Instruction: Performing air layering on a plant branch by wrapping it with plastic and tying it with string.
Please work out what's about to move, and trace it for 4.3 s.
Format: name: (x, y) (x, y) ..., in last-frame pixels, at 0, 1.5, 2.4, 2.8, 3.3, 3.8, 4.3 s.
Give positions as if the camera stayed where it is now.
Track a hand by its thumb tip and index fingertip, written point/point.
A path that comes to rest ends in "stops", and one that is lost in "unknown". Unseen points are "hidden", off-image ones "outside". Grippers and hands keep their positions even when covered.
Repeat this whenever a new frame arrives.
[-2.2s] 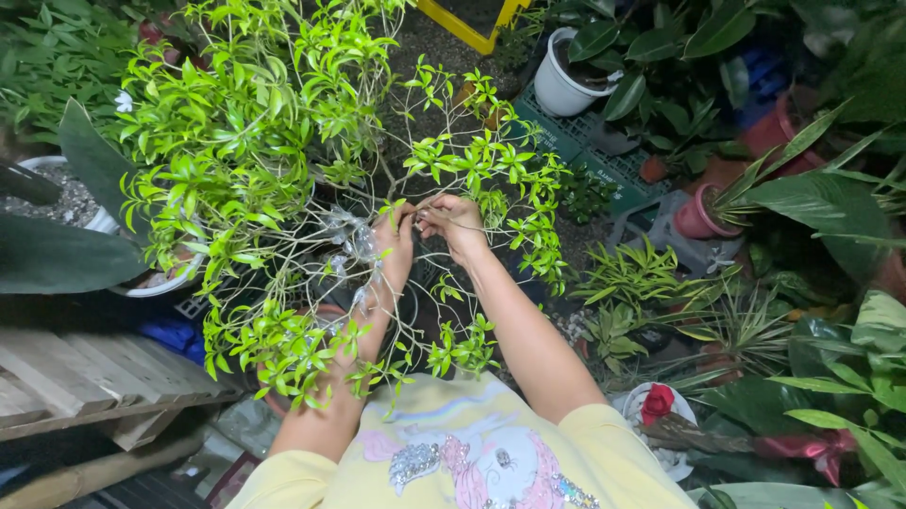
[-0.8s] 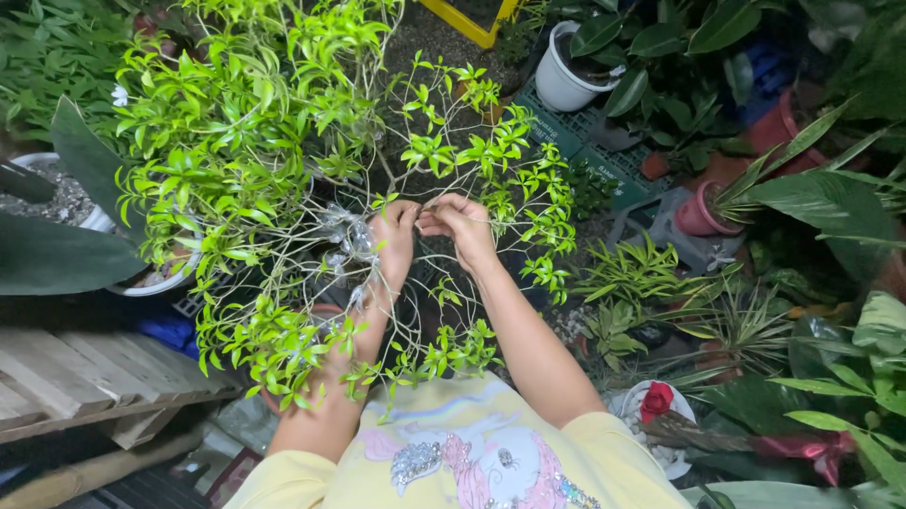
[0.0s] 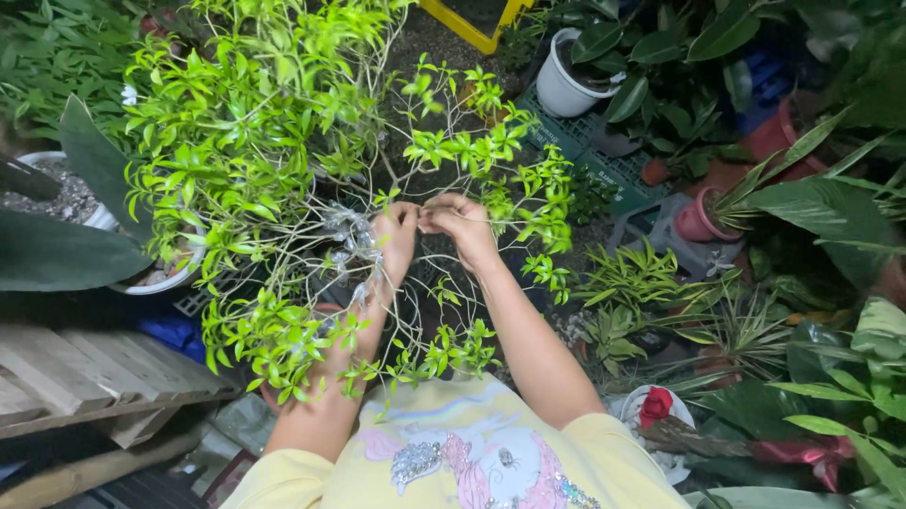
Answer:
left hand: (414, 208)/(415, 210) (414, 212)/(414, 208) (397, 268)/(426, 227) (371, 304)/(384, 279) (366, 315)/(374, 288) (382, 302)/(396, 287) (438, 246)/(449, 230)
right hand: (436, 210)/(432, 206) (435, 208)/(438, 209) (446, 225)/(442, 202) (446, 229)/(441, 209) (440, 227)/(436, 211) (460, 227)/(456, 209) (467, 260)/(465, 238)

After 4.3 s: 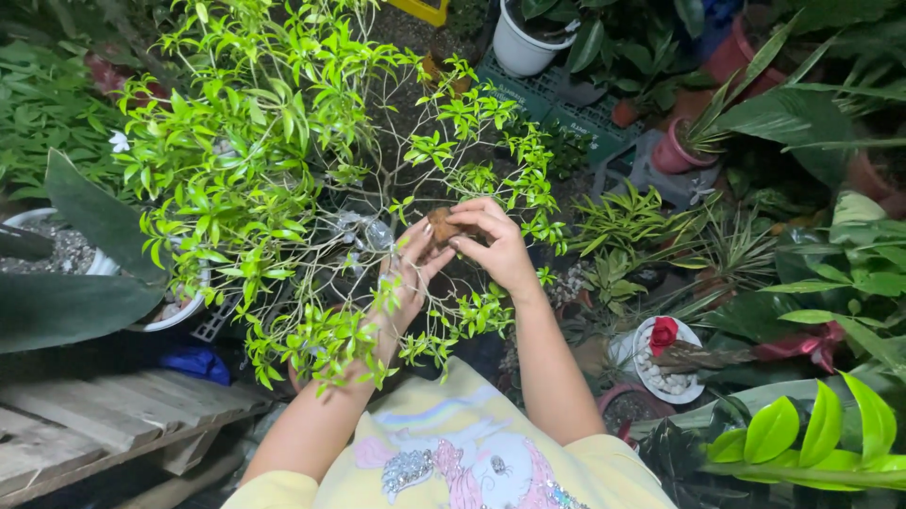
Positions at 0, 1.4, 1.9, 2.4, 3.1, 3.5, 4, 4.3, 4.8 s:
brown coconut husk piece: (443, 225) (444, 219) (467, 206) (455, 207) (441, 236) (448, 236) (461, 230) (458, 226) (469, 208)
left hand: (424, 237)/(431, 218) (440, 232)/(431, 211) (429, 269)/(433, 248) (381, 315)/(387, 305) (437, 247)/(431, 241) (444, 246)/(444, 239) (435, 236)/(434, 231) (446, 240)/(445, 231) (399, 306)/(398, 294)
right hand: (455, 244)/(449, 224) (461, 229)/(458, 217) (478, 209)/(472, 204) (461, 212)/(452, 204) (451, 247)/(448, 243) (455, 240)/(451, 235) (476, 220)/(469, 217) (462, 232)/(460, 223) (466, 213)/(464, 203)

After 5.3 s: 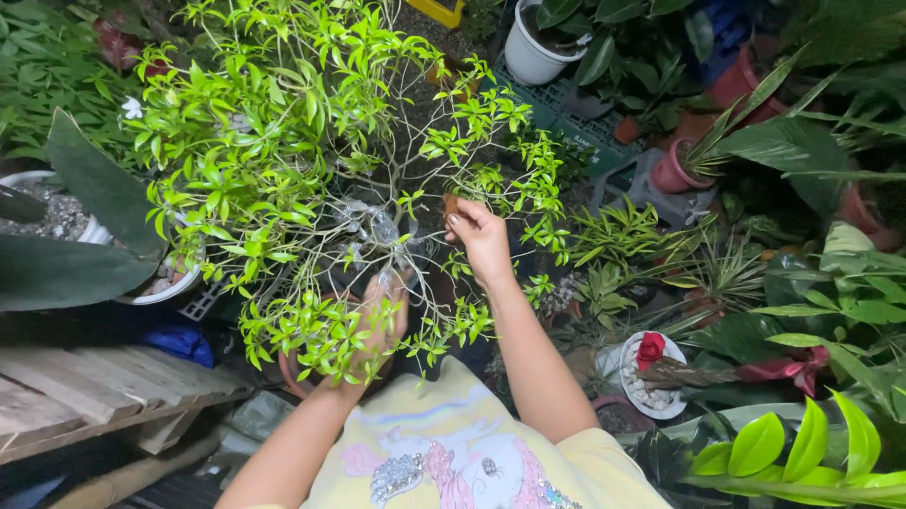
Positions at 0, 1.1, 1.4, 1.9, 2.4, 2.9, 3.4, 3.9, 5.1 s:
brown coconut husk piece: (452, 205) (444, 216) (432, 211) (419, 202) (415, 198) (421, 202) (424, 208) (424, 205) (421, 200)
left hand: (395, 300)/(402, 276) (439, 224)/(436, 215) (411, 218)/(401, 195) (404, 207)/(411, 194) (408, 208)/(406, 192) (405, 209)/(410, 198) (407, 212)/(414, 202) (418, 211)/(416, 200) (412, 210)/(408, 195)
right hand: (452, 217)/(448, 201) (449, 220)/(442, 202) (440, 214)/(438, 206) (426, 210)/(422, 195) stops

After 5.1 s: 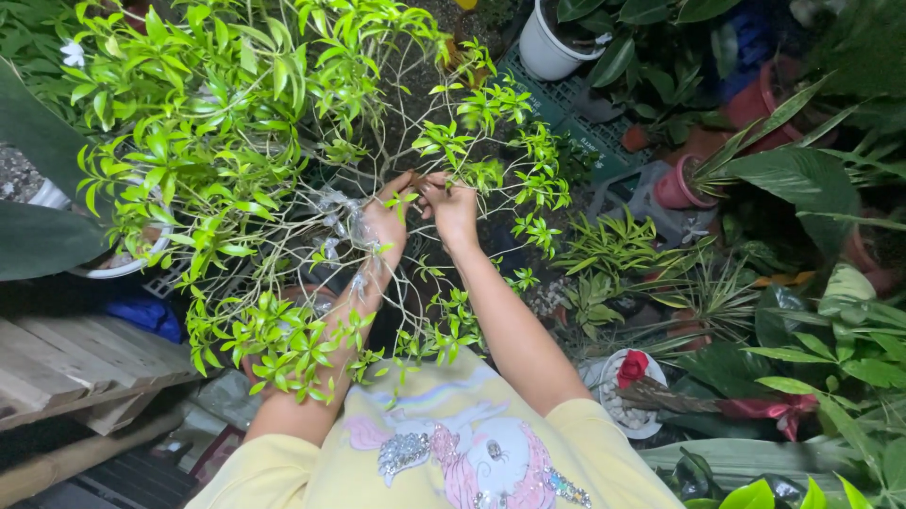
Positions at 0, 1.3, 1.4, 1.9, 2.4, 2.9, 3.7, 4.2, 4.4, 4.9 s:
brown coconut husk piece: (419, 182) (427, 176) (431, 166) (435, 164) (439, 162) (424, 166) (433, 164) (415, 158) hidden hidden
clear plastic strip: hidden hidden hidden hidden hidden hidden (448, 250) (426, 171) (431, 170) (434, 173)
left hand: (408, 191)/(406, 175) (346, 282)/(348, 256) (338, 292)/(340, 268) (327, 287)/(336, 271) (337, 277)/(352, 268) (334, 279)/(352, 269) (439, 245)/(451, 242) (414, 171)/(413, 162) stops
right hand: (425, 187)/(422, 181) (416, 180)/(413, 174) (422, 171)/(416, 162) (428, 163)/(426, 156) (424, 160)/(425, 158) (412, 165)/(412, 160) (420, 162)/(417, 157) (424, 162)/(419, 158) (423, 163)/(419, 161) (425, 171)/(427, 159)

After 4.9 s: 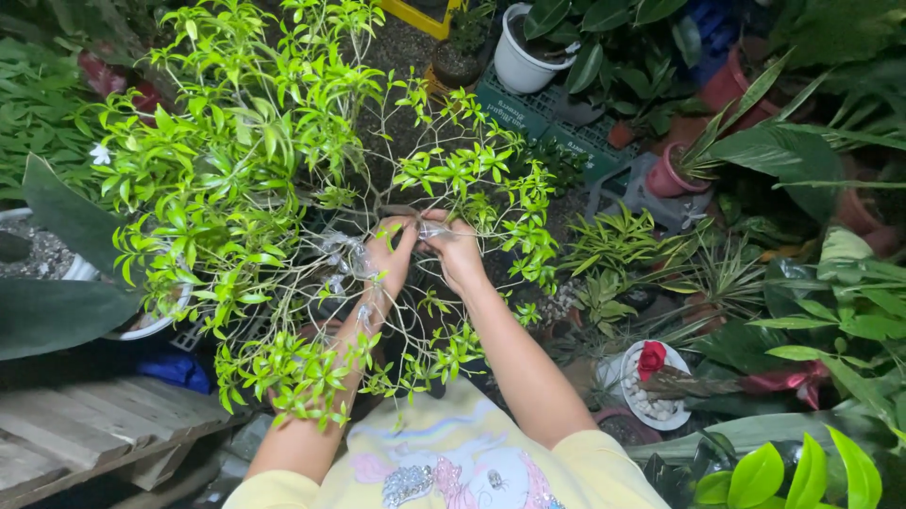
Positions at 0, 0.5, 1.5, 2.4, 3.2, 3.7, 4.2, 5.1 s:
brown coconut husk piece: hidden hidden (424, 222) (423, 218) (426, 223) (407, 230) stops
clear plastic strip: (432, 230) (429, 234) (427, 240) (425, 242) (432, 245) (446, 256) (435, 277) (470, 255)
right hand: (423, 231)/(423, 218) (447, 232)/(440, 228) (429, 233)/(428, 226) (431, 228)/(430, 224) (428, 229)/(429, 225) (447, 251)/(446, 238) (481, 252)/(470, 242) (495, 248)/(501, 242)

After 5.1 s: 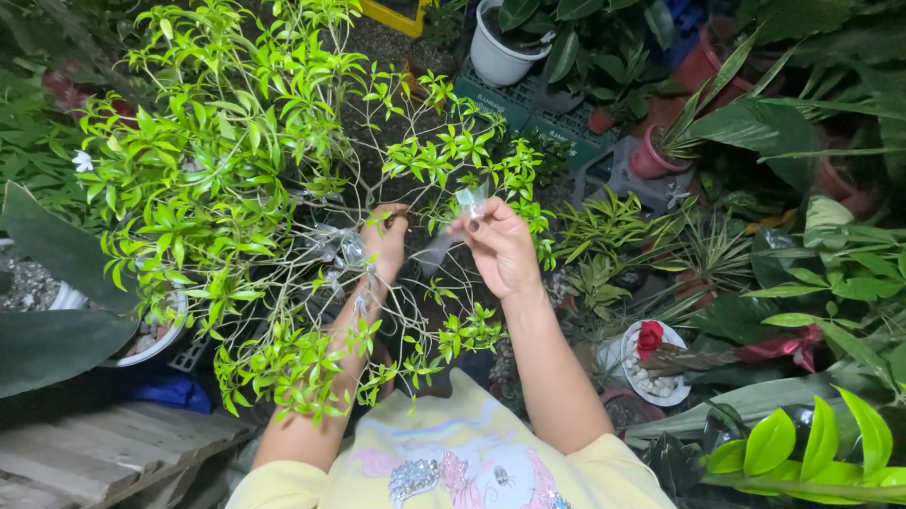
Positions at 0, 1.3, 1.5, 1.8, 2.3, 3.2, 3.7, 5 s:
clear plastic strip: (452, 230) (424, 233) (421, 227) (417, 223) stops
right hand: (475, 220)/(481, 214) (421, 221)/(425, 210) (418, 222)/(423, 214) (414, 226)/(421, 214) (410, 225)/(415, 214) (414, 221)/(414, 220) stops

